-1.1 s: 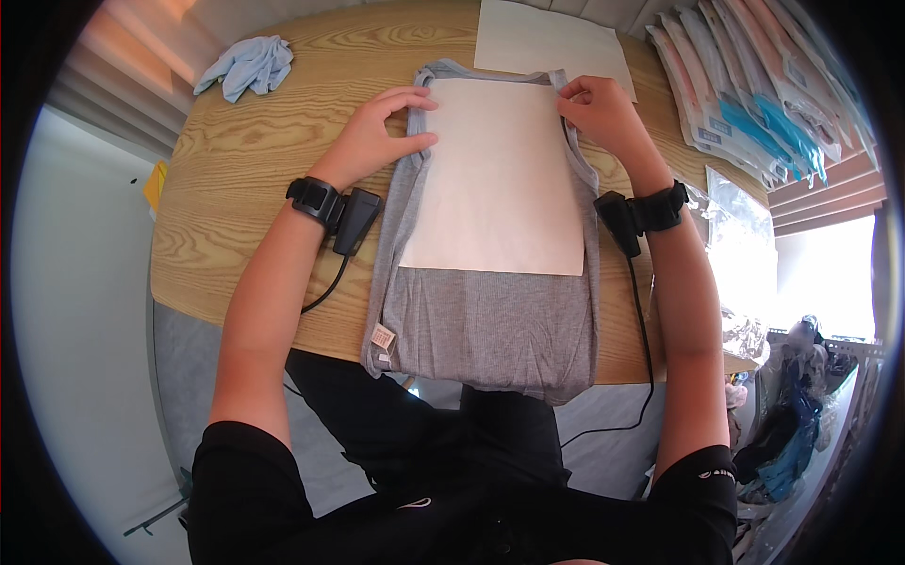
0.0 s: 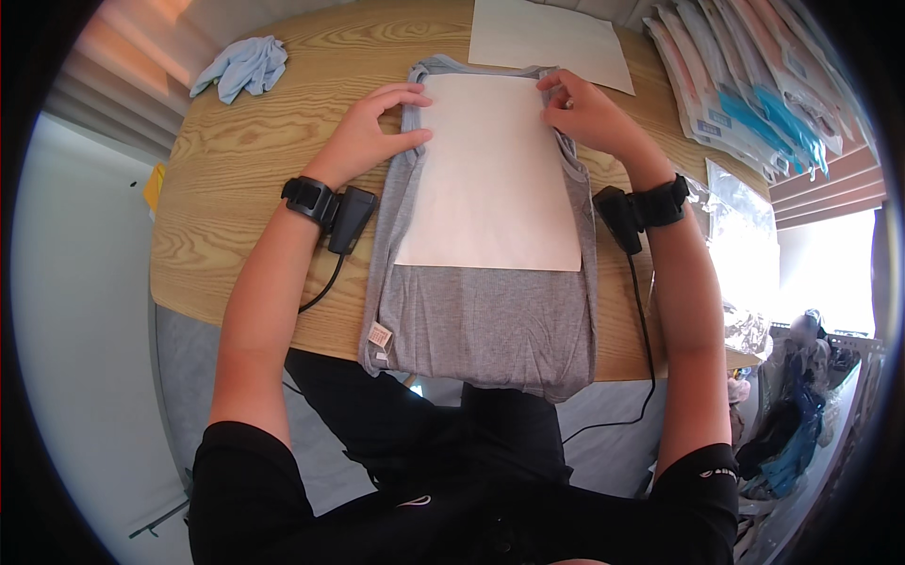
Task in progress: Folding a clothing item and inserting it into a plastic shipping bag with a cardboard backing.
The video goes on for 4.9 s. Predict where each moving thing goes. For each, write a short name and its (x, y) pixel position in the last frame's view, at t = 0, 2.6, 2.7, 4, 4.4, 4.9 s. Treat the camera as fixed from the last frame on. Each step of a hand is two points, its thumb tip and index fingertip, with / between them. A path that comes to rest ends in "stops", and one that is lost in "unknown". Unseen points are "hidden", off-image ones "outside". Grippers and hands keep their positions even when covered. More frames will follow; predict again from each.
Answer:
gray shirt: (482, 285) (498, 294) (500, 294) (508, 278) stops
white cardboard backing: (488, 168) (482, 186) stops
left hand: (431, 136)/(431, 104) (548, 246)/(514, 244) (547, 245)/(515, 244) (383, 281)/(371, 281) (371, 281)/(359, 285) (374, 286)/(363, 290)
right hand: (550, 108)/(545, 92) (542, 384)/(536, 358) (543, 385)/(536, 362) (414, 292)/(416, 250) stops

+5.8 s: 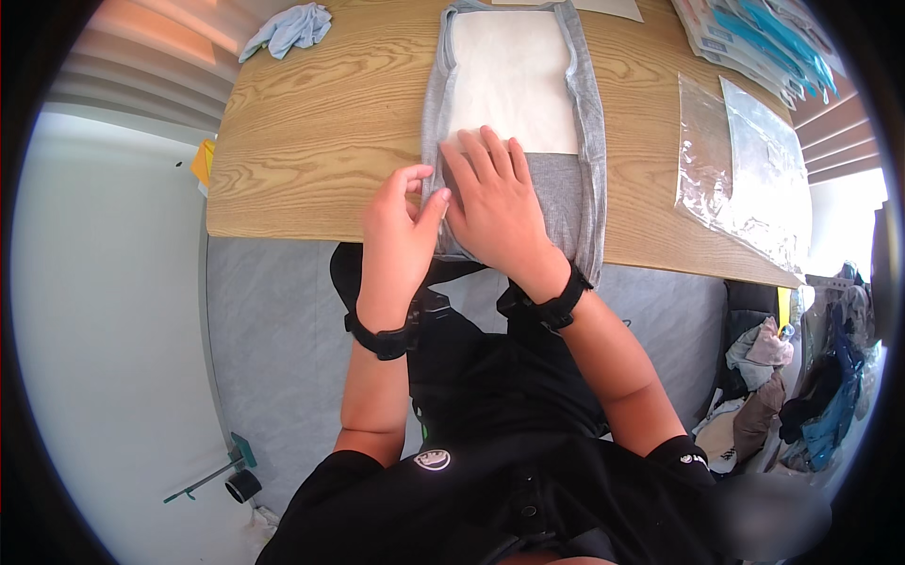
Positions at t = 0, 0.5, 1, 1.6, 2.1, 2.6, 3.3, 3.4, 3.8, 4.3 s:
gray shirt: (546, 172) (548, 173) (550, 172) (555, 170) (519, 172) (518, 173) (526, 157) (518, 148) stops
left hand: (443, 193)/(431, 170) (471, 231)/(449, 172) (441, 230)/(420, 227) (442, 253)/(450, 211) (435, 265)/(445, 244) (446, 247)/(459, 232) (433, 148)/(434, 168) (432, 155)/(422, 158) (451, 159)/(429, 127) (460, 153)/(466, 121)
right hand: (457, 193)/(456, 145) (467, 193)/(454, 149) (474, 188)/(459, 150) (487, 185)/(476, 162) (621, 287)/(622, 278) (591, 290)/(591, 296) (672, 189)/(631, 148) (640, 202)/(631, 160) (599, 191)/(614, 153) (598, 174)/(621, 119)

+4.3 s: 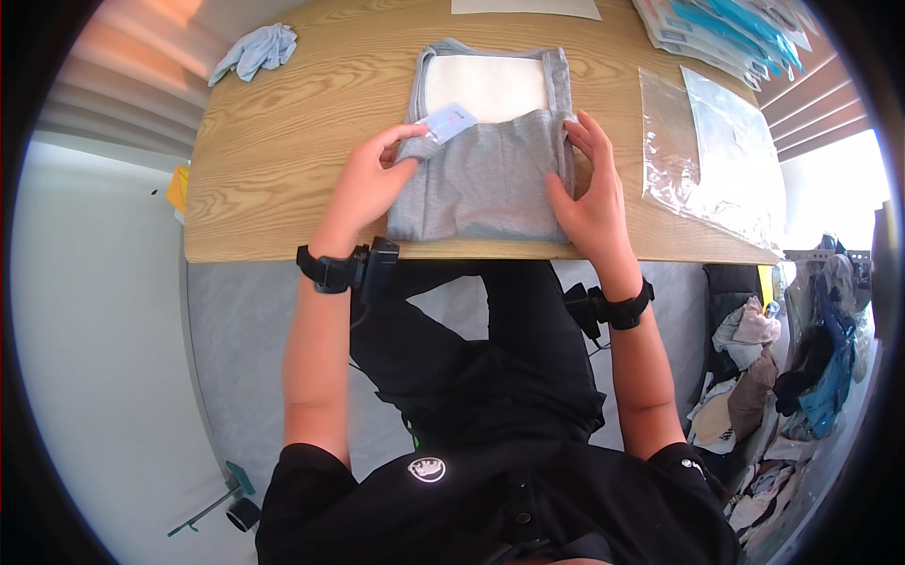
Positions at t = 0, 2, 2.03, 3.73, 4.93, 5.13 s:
gray shirt: (485, 153) (490, 142) (490, 142) (517, 242) (489, 189) (486, 173)
white cardboard backing: (488, 93) (488, 93) (488, 93) (592, 225) (570, 156) (529, 173)
clear plastic bag: (696, 155) (490, 88) (461, 101) (297, 178) (306, 155) (310, 156)
left hand: (426, 167)/(430, 134) (456, 266)/(382, 170) (449, 260)/(377, 169) (371, 216)/(357, 188) (352, 208)/(346, 208) (328, 209)/(329, 213)
right hand: (562, 175)/(580, 119) (610, 173)/(614, 157) (575, 174)/(577, 155) (568, 319)/(574, 253) (528, 250)/(522, 169) (522, 217)/(516, 128)

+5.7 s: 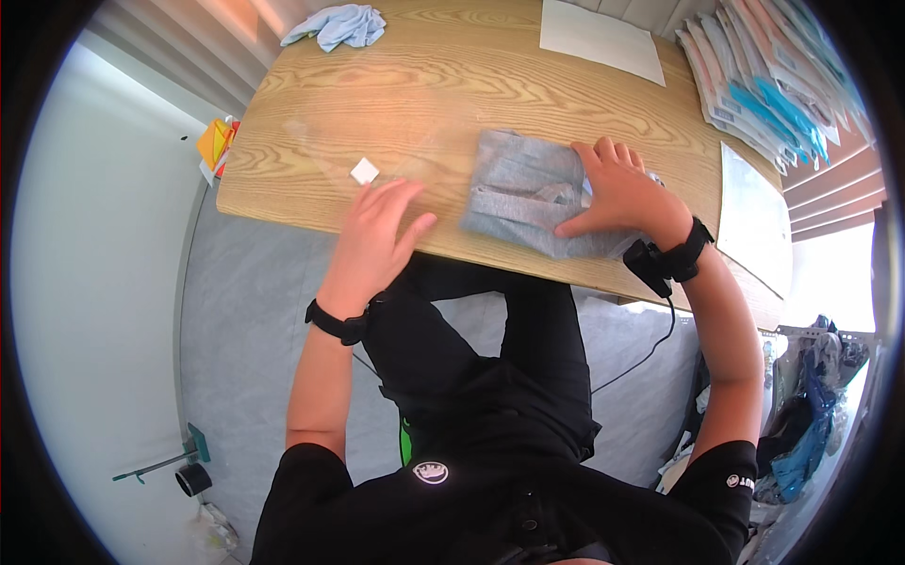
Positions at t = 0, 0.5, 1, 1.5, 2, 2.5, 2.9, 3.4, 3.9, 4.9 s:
gray shirt: (549, 195) (550, 207) (558, 231) (557, 230) (527, 271) (521, 282) (520, 275) (540, 243) (508, 200) (512, 233)
clear plastic bag: (385, 138) (375, 137) (387, 141) (387, 115) (453, 129) (477, 155) (482, 167) (477, 128) (431, 124) (497, 175)
left hand: (414, 204)/(419, 196) (392, 193)/(394, 183) (372, 182)/(382, 165) (408, 187)/(370, 150) (394, 180)/(408, 172) (424, 208)/(406, 163) (430, 202)/(408, 145) (461, 215)/(468, 175) (550, 303)/(569, 264) (492, 205)/(456, 144)
right hand: (568, 229)/(585, 149) (569, 247)/(575, 172) (587, 262)/(588, 243) (610, 258)/(601, 245) (586, 295)/(587, 287) (581, 308)/(585, 301) (589, 310)/(583, 298) (587, 298)/(584, 276) (555, 289)/(557, 269) (533, 276)/(544, 256)

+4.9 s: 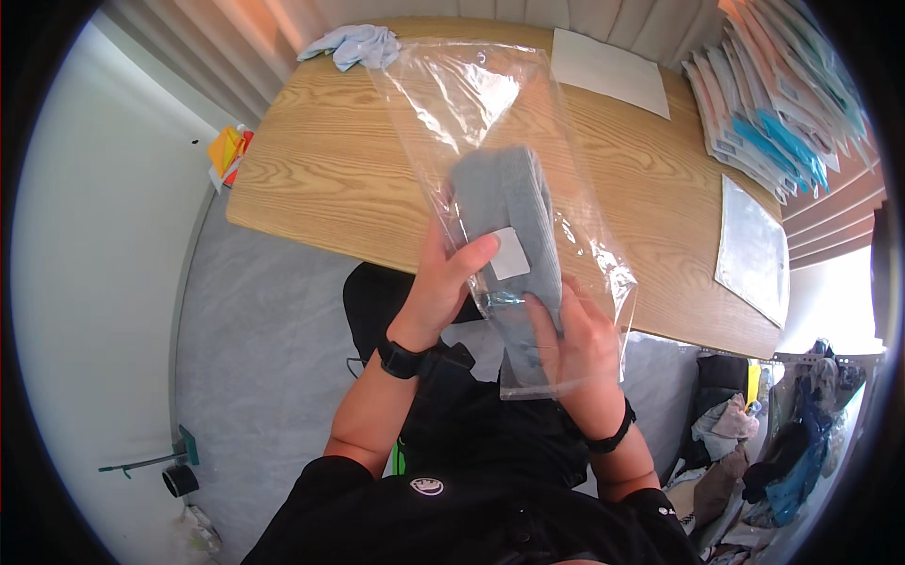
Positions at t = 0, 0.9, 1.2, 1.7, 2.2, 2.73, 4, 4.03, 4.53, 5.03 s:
gray shirt: (515, 261) (519, 210) (531, 189) (549, 198) (534, 209) (519, 193) (559, 339) (568, 342) (695, 189) (663, 203)
white cardboard backing: hidden hidden hidden hidden hidden (537, 266) (585, 301) (597, 304) hidden hidden
clear plastic bag: (502, 205) (529, 209) (541, 197) (560, 208) (542, 223) (531, 246) (577, 329) (585, 330) (728, 156) (687, 186)
left hand: (496, 234)/(464, 172) (455, 198)/(509, 182) (482, 194)/(525, 172) (508, 195)/(532, 181) (478, 196)/(524, 182) (457, 218)/(517, 209) (513, 275)/(536, 249) (515, 266)/(538, 239) (574, 263)/(570, 217) (563, 245)/(559, 225)
right hand: (532, 304)/(544, 285) (551, 219)/(551, 181) (556, 202)/(553, 166) (583, 207)/(576, 176) (531, 276)/(544, 213) (550, 323)/(530, 292) (666, 295)/(674, 260) (672, 295)/(681, 258) (690, 280)/(693, 271) (652, 290)/(647, 280)

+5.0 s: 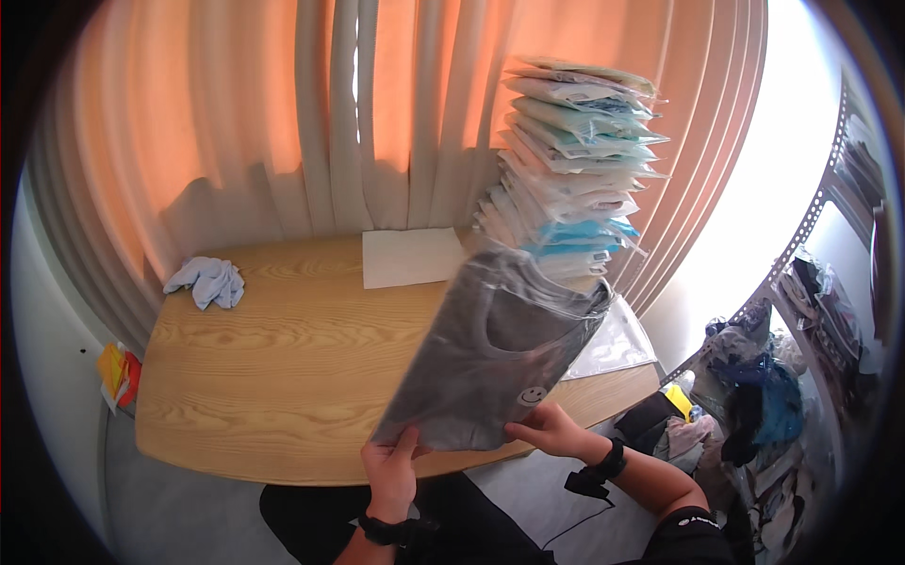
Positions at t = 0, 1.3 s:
gray shirt: (488, 356) (635, 63)
clear plastic bag: (502, 332) (639, 63)
left hand: (420, 428)/(412, 413) (439, 435)/(423, 416)
right hand: (512, 422)/(506, 417) (658, 113)/(655, 109)

